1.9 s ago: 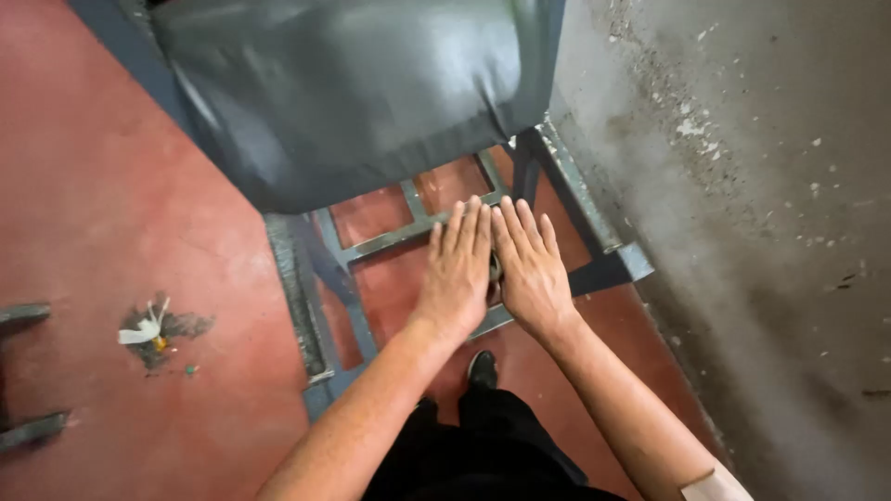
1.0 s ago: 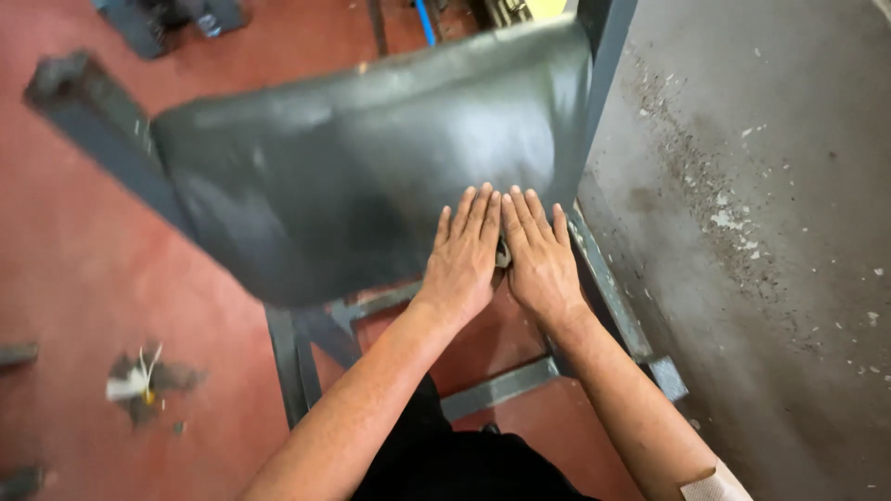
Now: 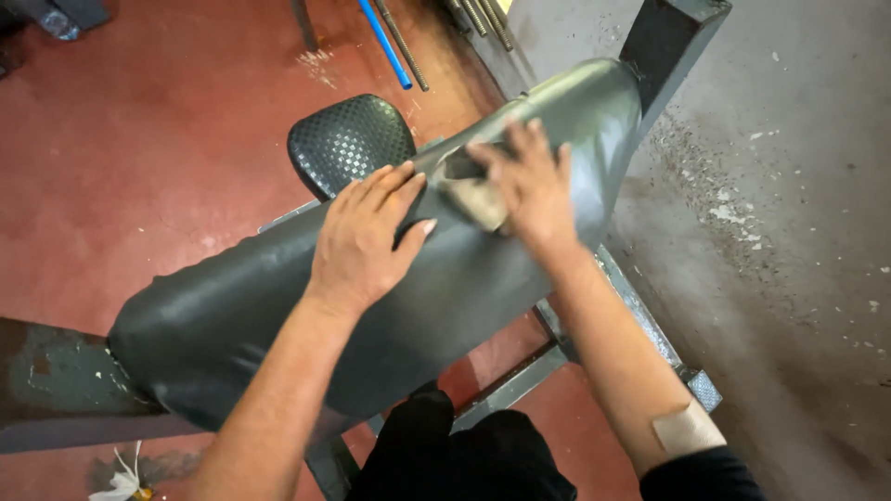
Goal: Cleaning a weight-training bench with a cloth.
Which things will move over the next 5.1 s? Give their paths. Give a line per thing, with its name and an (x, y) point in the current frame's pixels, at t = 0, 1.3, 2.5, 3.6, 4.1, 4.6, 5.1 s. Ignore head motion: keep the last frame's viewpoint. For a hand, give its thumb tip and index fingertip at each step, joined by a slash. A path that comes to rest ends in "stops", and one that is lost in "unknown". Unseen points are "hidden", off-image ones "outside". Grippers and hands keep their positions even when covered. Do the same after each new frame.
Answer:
black and beige cleaning cloth: (476, 184) (455, 202) (471, 178) (570, 125) (568, 137) (559, 85) (566, 75)
left hand: (428, 226)/(417, 176) (415, 217)/(402, 168) (438, 222)/(410, 160) (536, 186)/(520, 133) (536, 179)/(519, 127) (531, 179)/(517, 130) (533, 179)/(511, 123)
right hand: (485, 179)/(486, 139) (445, 220)/(429, 182) (439, 192)/(437, 150) (545, 151)/(555, 118) (541, 163)/(550, 121) (518, 99)/(524, 83) (533, 98)/(543, 60)

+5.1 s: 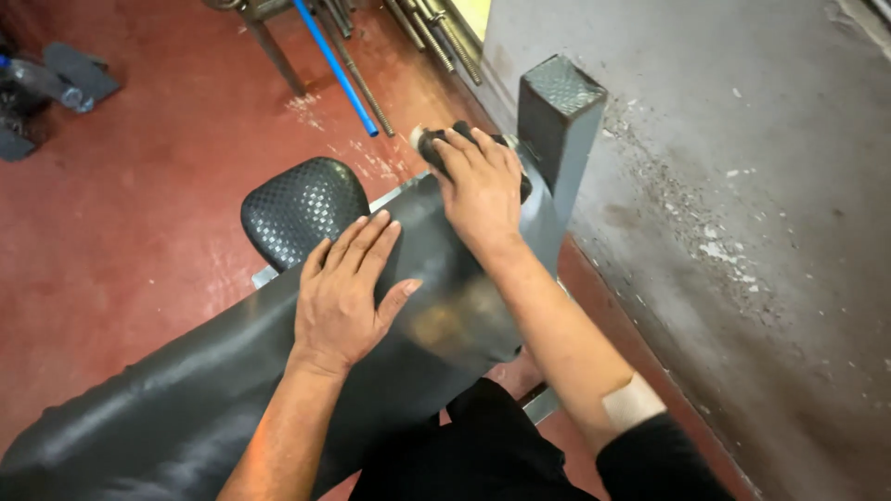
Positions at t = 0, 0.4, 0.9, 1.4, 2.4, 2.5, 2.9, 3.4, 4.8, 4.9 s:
black and beige cleaning cloth: (466, 156) (484, 207) (502, 261) (532, 271) (515, 140) (520, 166) (526, 158) (486, 127) (468, 95) (468, 98)
left hand: (418, 281)/(393, 224) (468, 255)/(437, 191) (483, 240)/(446, 168) (481, 233)/(455, 168) (467, 183)/(434, 123) (460, 189)/(430, 125) (462, 196)/(428, 126) (459, 208)/(447, 134) (456, 179)/(454, 144) (454, 182)/(458, 150)
right hand: (437, 179)/(440, 145) (456, 235)/(462, 195) (475, 289)/(498, 257) (513, 292)/(540, 264) (478, 177)/(515, 137) (486, 209)/(520, 164) (485, 199)/(535, 165) (465, 143)/(479, 117) (454, 135)/(441, 119) (470, 151)/(445, 138)

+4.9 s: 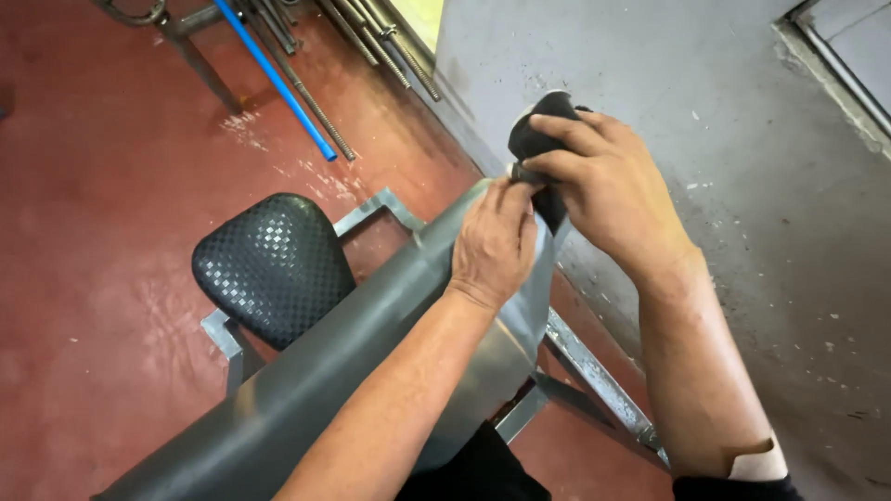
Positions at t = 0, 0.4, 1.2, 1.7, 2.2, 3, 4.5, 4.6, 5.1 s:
black and beige cleaning cloth: (547, 132) (589, 112) (574, 218) (558, 206) (520, 219) (478, 232) (320, 344) (306, 378) (194, 458)
left hand: (528, 211)/(532, 181) (555, 115)/(533, 76) (503, 114)/(531, 115) (514, 135)/(519, 127) (499, 136)/(501, 124) (524, 273)/(509, 190) (330, 346)/(308, 348) (318, 396)/(281, 371) (222, 451)/(145, 452)
right hand: (550, 182)/(523, 171) (604, 110)/(588, 102) (560, 259)/(566, 222) (519, 242)/(513, 201) (501, 267)/(496, 236) (553, 238)/(548, 212) (388, 300)/(376, 277) (368, 317)/(354, 293) (281, 388)/(260, 374)

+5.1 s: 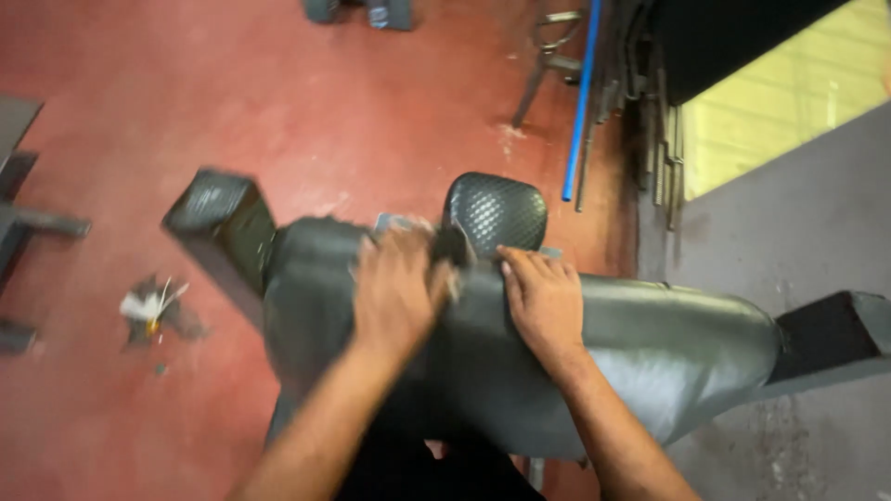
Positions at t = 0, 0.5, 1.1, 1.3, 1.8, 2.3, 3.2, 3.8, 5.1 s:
black and beige cleaning cloth: (434, 256) (427, 316) (379, 333) (377, 297) (335, 293) (339, 252) (331, 368) (291, 326) (267, 294)
left hand: (449, 268)/(421, 227) (463, 332)/(430, 291) (412, 336)/(379, 304) (398, 294)/(367, 262) (368, 309)/(349, 275) (366, 253)/(346, 230) (349, 384)/(334, 356) (290, 339)/(264, 314) (255, 292)/(268, 283)
right hand: (504, 270)/(501, 251) (464, 289)/(455, 253) (454, 292)/(445, 258) (431, 298)/(416, 267) (421, 303)/(407, 278) (418, 305)/(403, 284) (362, 291)/(336, 270) (363, 291)/(337, 270) (308, 296)/(307, 244)

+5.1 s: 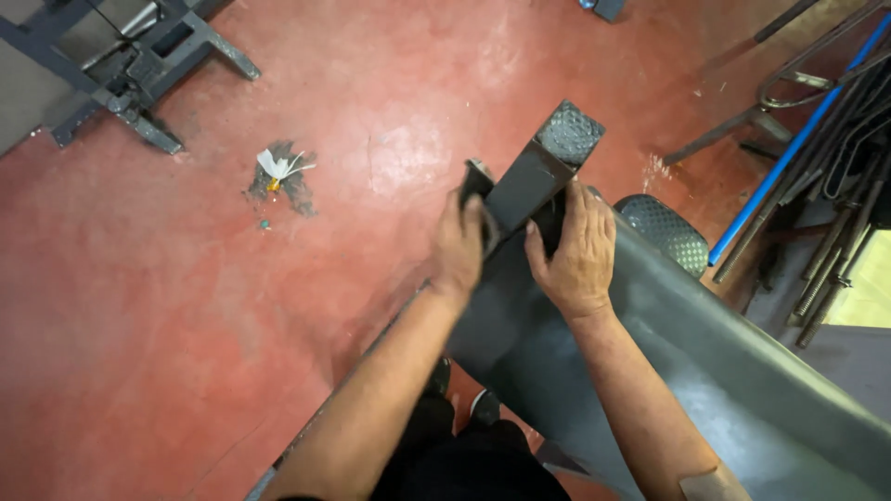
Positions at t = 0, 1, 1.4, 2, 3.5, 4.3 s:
black and beige cleaning cloth: (477, 202) (463, 275) (495, 277) (440, 281) (475, 287) (550, 293)
left hand: (474, 195)/(479, 193) (460, 291)/(456, 266) (492, 294)/(492, 262) (440, 291)/(435, 267) (469, 308)/(469, 279) (550, 329)/(552, 288)
right hand: (531, 224)/(577, 177) (531, 225)/(568, 180) (532, 223)/(571, 180) (533, 221)/(568, 177) (503, 314)/(505, 273) (625, 306)/(645, 277)

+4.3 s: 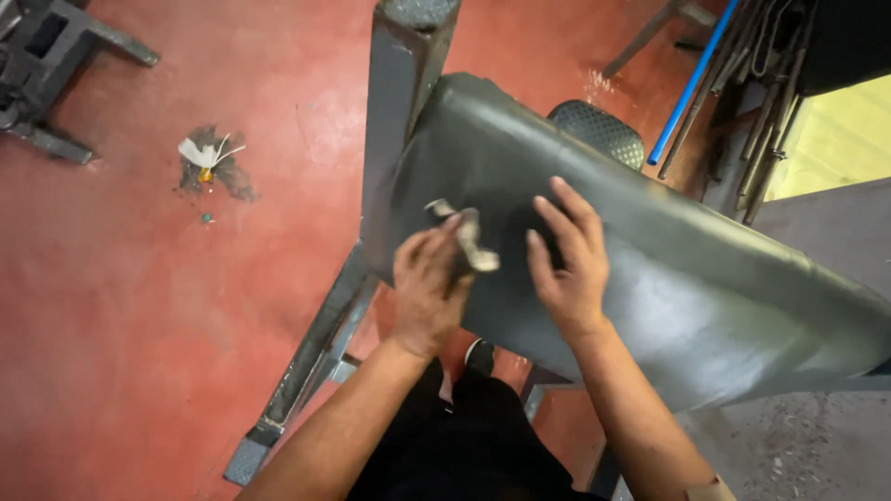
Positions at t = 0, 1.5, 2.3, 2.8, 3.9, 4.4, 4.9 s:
black and beige cleaning cloth: (462, 239) (513, 273) (336, 291) (291, 317) (330, 253) (291, 344) (286, 336)
left hand: (471, 275)/(461, 234) (518, 361)/(491, 305) (367, 371)/(318, 334) (327, 390)/(284, 346) (302, 389)/(267, 347) (313, 385)/(275, 354) (310, 385)/(277, 349)
right hand: (533, 235)/(542, 201) (512, 306)/(491, 268) (332, 322)/(321, 277) (294, 355)/(272, 319) (324, 278)/(320, 244) (300, 343)/(290, 310) (295, 366)/(270, 332)

